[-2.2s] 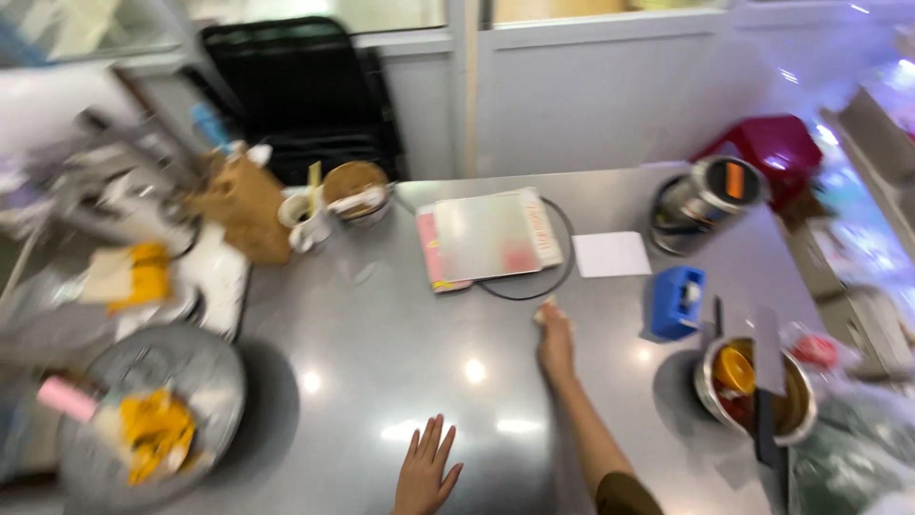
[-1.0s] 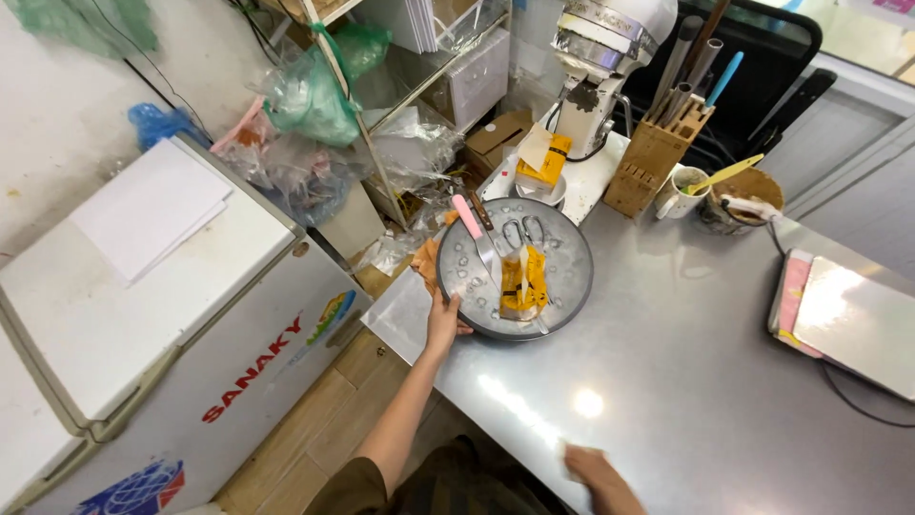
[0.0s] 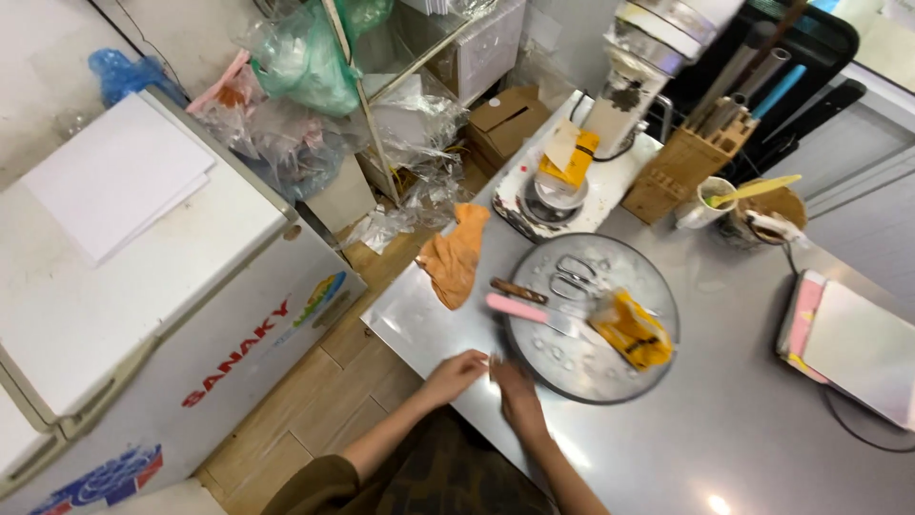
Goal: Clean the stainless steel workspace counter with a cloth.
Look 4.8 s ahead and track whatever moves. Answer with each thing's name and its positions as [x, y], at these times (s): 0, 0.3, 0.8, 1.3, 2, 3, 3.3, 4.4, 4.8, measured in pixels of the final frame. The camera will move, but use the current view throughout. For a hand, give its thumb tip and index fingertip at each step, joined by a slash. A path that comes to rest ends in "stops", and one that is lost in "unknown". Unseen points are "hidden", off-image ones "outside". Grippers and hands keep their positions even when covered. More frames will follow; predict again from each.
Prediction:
beige wiping cloth: [492, 366] [491, 252] [470, 368] [492, 219] [375, 319] [390, 301] [395, 294] [508, 232] [499, 236]
orange rag: [453, 256] [453, 256] [466, 229] stops
yellow plastic packet: [631, 330] [631, 330] [631, 330] [631, 330] [631, 330] [631, 330] [631, 330] [631, 330] [625, 268]
left hand: [487, 371]/[488, 361] [445, 312]/[436, 282] [466, 249]/[466, 218] [392, 272]/[387, 250] [353, 325]/[351, 302] [360, 318]/[364, 298] [391, 300]/[391, 281] [516, 257]/[510, 228] [522, 283]/[526, 250]
right hand: [509, 388]/[496, 365] [488, 277]/[487, 255] [480, 390]/[471, 366] [495, 245]/[500, 222] [409, 340]/[382, 322] [368, 340]/[358, 326] [417, 300]/[415, 295] [581, 401]/[587, 402] [592, 280]/[604, 284]

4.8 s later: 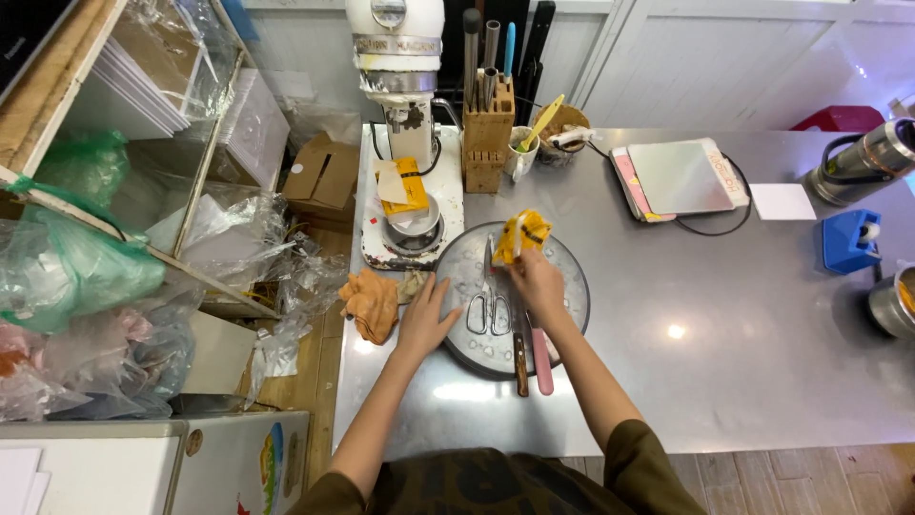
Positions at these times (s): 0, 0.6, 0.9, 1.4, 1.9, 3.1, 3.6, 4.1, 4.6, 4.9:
yellow plastic packet: [520, 237] [516, 215] stops
metal scissors: [488, 300] [492, 285] [493, 283] [481, 304] [410, 378] [403, 405] stops
pink-handled spatula: [539, 338] [529, 313] [530, 315] [538, 316] [504, 397] [434, 413] [439, 414] [434, 418] [426, 422] [416, 413]
wooden-handled knife: [519, 338] [519, 338] [518, 320] [516, 314] [479, 414] [432, 400] [441, 402] hidden hidden hidden
left hand: [460, 310]/[441, 281] [518, 338]/[508, 291] [511, 329]/[510, 294] [484, 324]/[487, 298] [424, 379]/[416, 355] [371, 421]/[373, 420] [374, 431]/[381, 432] [342, 438]/[347, 439] [392, 414]/[394, 418] [394, 410]/[393, 421]
right hand: [508, 266]/[519, 263] [513, 353]/[551, 296] [515, 361]/[546, 307] [527, 346]/[547, 304] [538, 438]/[536, 390] [435, 434]/[453, 392] [444, 413]/[443, 413] [446, 395]/[446, 398] [442, 398]/[441, 399] [429, 415]/[432, 403]

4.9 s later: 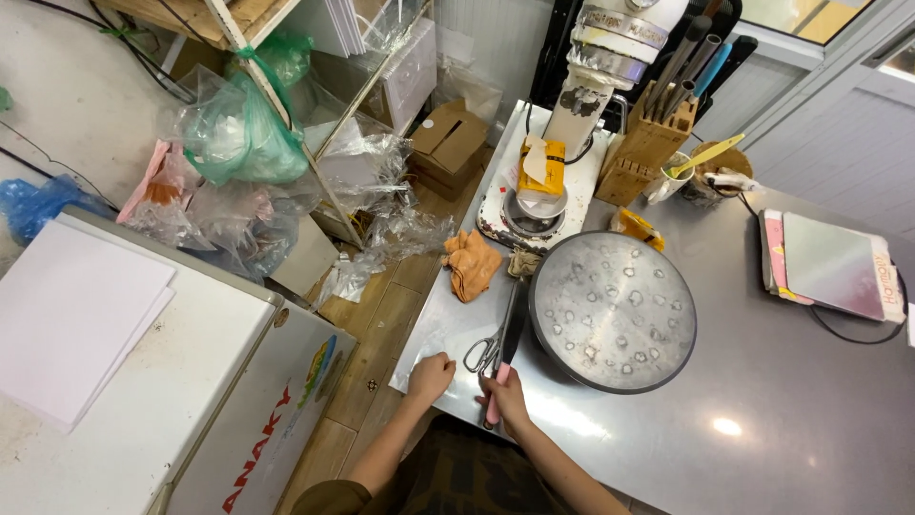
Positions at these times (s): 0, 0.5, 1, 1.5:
beige wiping cloth: [523, 263] [528, 265] [484, 284] [472, 322]
left hand: [454, 361]/[448, 371] [530, 286]/[524, 267] [473, 313]/[465, 291] [470, 376]/[461, 338]
right hand: [485, 379]/[490, 370] [487, 390]/[514, 356] [482, 389]/[502, 349] [486, 390]/[499, 362]

